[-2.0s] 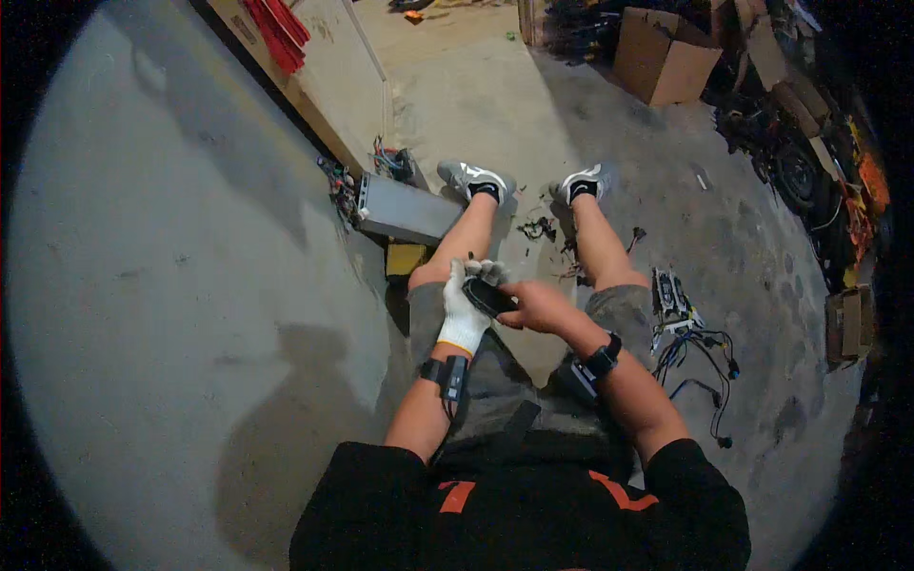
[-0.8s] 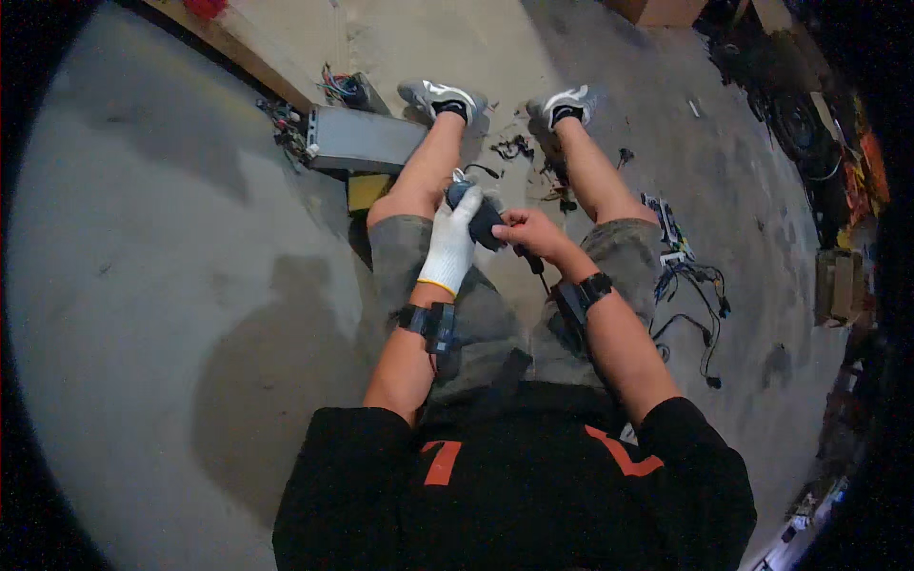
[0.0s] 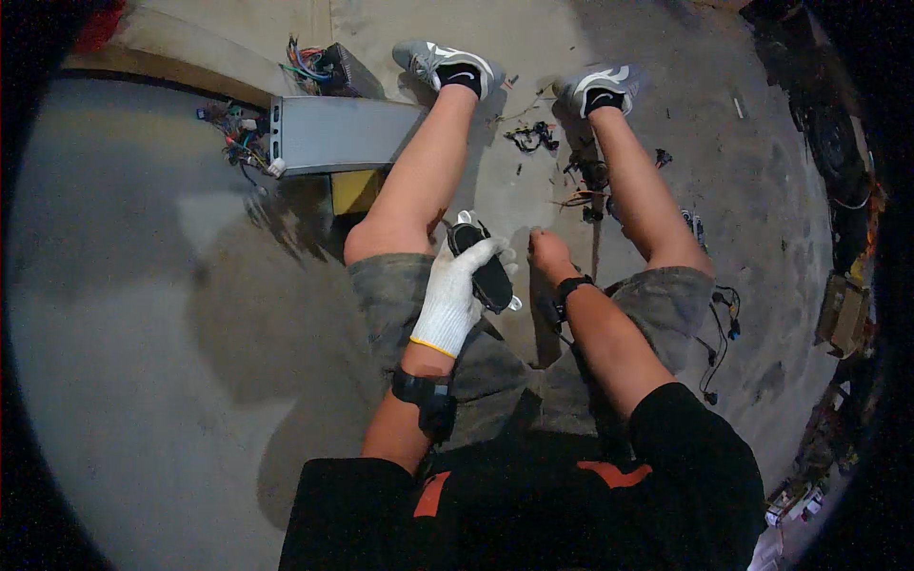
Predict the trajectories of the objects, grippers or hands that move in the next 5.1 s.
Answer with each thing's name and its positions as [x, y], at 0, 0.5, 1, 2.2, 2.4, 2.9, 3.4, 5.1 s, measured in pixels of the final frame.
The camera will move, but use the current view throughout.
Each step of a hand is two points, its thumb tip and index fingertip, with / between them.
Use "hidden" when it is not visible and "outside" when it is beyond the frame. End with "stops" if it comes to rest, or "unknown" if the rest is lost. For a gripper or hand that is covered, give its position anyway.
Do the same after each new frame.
black oval device with metal tabs: [483, 267] [491, 270] [497, 289] [509, 263] [505, 268] [494, 257] [511, 266] [504, 301]
red and black screwdriver: hidden hidden [540, 305] hidden hidden hidden hidden [596, 207]
left hand: [490, 241]/[482, 224] [499, 248]/[493, 230] [514, 284]/[508, 249] [518, 274]/[512, 230] [515, 278]/[511, 230] [495, 264]/[486, 222] [514, 275]/[504, 228] [522, 282]/[513, 248]
right hand: [533, 252]/[534, 240] [517, 205]/[522, 204] [527, 251]/[527, 238] [511, 252]/[517, 248] [507, 253]/[514, 246] [498, 253]/[506, 249] [510, 257]/[524, 258] [642, 201]/[660, 196]

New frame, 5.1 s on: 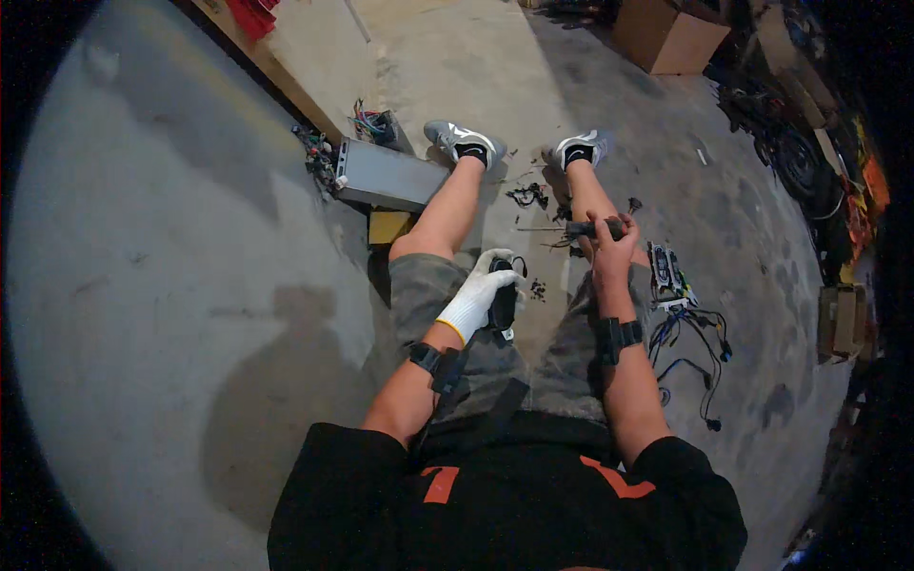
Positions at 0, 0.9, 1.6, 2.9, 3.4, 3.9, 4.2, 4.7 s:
red and black screwdriver: [571, 228] [555, 242] [550, 237] [548, 240] stops
right hand: [604, 216]/[619, 214] [586, 219]/[590, 216] [581, 220]/[582, 209] [582, 225]/[584, 210] [580, 230]/[581, 215] [583, 232]/[581, 230] [584, 229]/[574, 229] [576, 234]/[580, 223]

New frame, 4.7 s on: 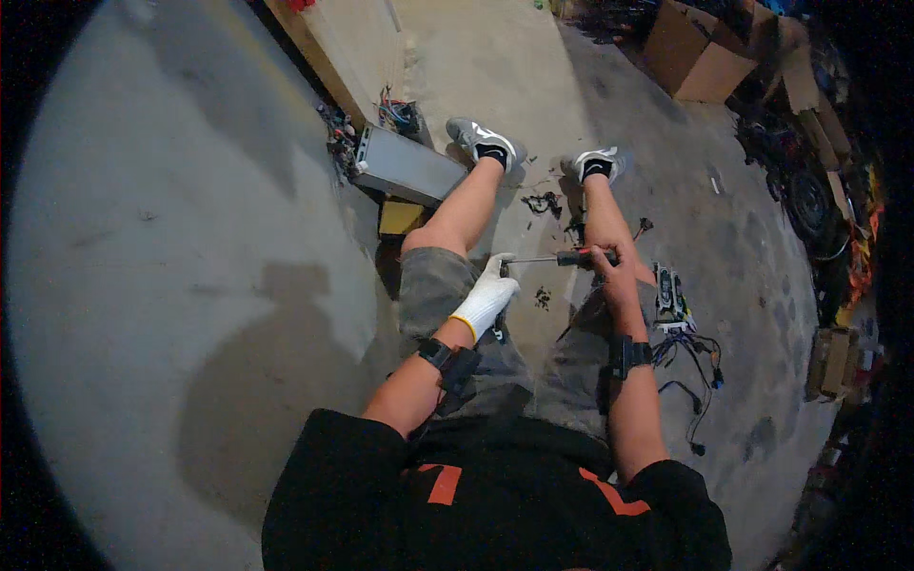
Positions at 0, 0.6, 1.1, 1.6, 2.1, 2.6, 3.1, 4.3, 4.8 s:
left hand: [515, 289]/[514, 258] [510, 288]/[507, 258] [511, 290]/[510, 258] [513, 289]/[512, 258] [513, 287]/[510, 260] [508, 288]/[507, 262] [516, 284]/[514, 260] [534, 312]/[542, 306] [525, 306]/[536, 290]
right hand: [592, 248]/[597, 238] [584, 253]/[588, 246] [588, 251]/[588, 244] [597, 243]/[587, 249] [594, 251]/[594, 242] [580, 264]/[582, 250] [588, 263]/[593, 251] [582, 234]/[573, 251] [581, 239]/[573, 250]

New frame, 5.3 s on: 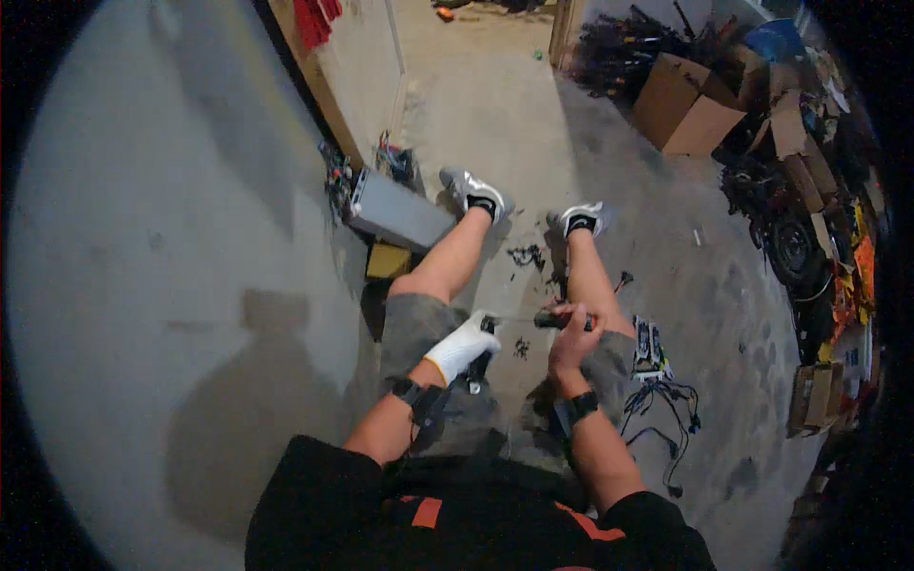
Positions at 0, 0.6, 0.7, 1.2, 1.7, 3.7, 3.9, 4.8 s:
black oval device with metal tabs: [481, 354] [491, 342] [487, 340] [478, 333] [486, 329] [485, 329] [485, 331] [489, 338]
red and black screwdriver: [544, 320] [562, 314] [573, 306] hidden hidden hidden hidden [528, 345]
left hand: [497, 347]/[498, 327] [505, 332]/[505, 301] [500, 326]/[497, 295] [484, 314]/[470, 295] [493, 309]/[480, 293] [492, 309]/[481, 296] [492, 309]/[480, 295] [496, 315]/[488, 299]
right hand: [583, 304]/[582, 311] [602, 299]/[596, 301] [618, 287]/[612, 291] [526, 303]/[533, 300] [538, 352]/[538, 346] [527, 358]/[530, 357] [526, 360]/[530, 358] [521, 313]/[524, 304]

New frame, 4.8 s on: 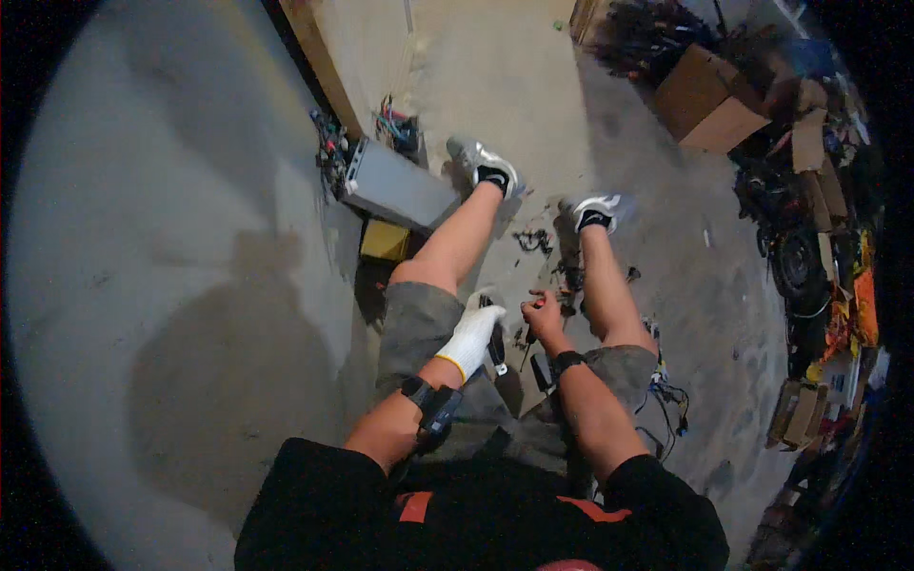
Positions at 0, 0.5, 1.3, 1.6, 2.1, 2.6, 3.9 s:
red and black screwdriver: [530, 337] [527, 348] [524, 357] [518, 352] hidden hidden hidden
left hand: [503, 311]/[495, 292] [493, 284]/[507, 299] [496, 294]/[509, 306] [494, 284]/[509, 285] [486, 285]/[497, 278] [492, 288]/[503, 282] [489, 289]/[491, 283]
right hand: [526, 303]/[530, 294] [521, 306]/[524, 305] [503, 323]/[503, 317] [507, 317]/[509, 312] [502, 323]/[501, 317] [502, 322]/[505, 314] [496, 327]/[499, 316]

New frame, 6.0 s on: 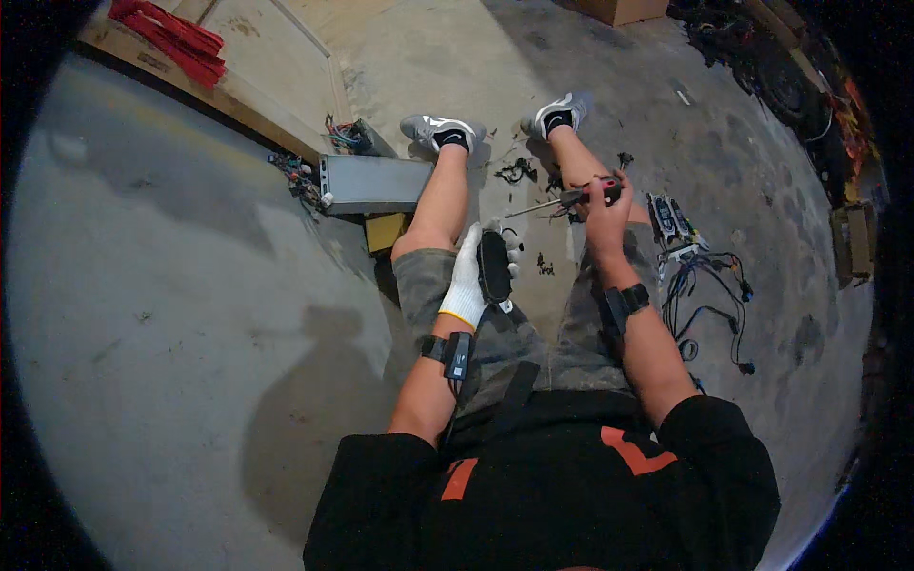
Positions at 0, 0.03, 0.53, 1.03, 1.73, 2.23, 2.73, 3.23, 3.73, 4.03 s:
red and black screwdriver: [568, 198] [570, 199] [546, 215] [541, 217] [537, 219] stops
left hand: [476, 225]/[496, 223] [477, 225]/[496, 223] [479, 226]/[496, 226] [481, 226]/[497, 228] [481, 226]/[495, 231] [469, 230]/[488, 229] [468, 231]/[484, 229] stops
right hand: [591, 183]/[614, 171] [596, 182]/[618, 173] [567, 193]/[580, 176] [563, 195]/[576, 177] [559, 200]/[575, 178] [559, 204]/[572, 170] [571, 192]/[571, 172] [569, 192]/[564, 180] stops

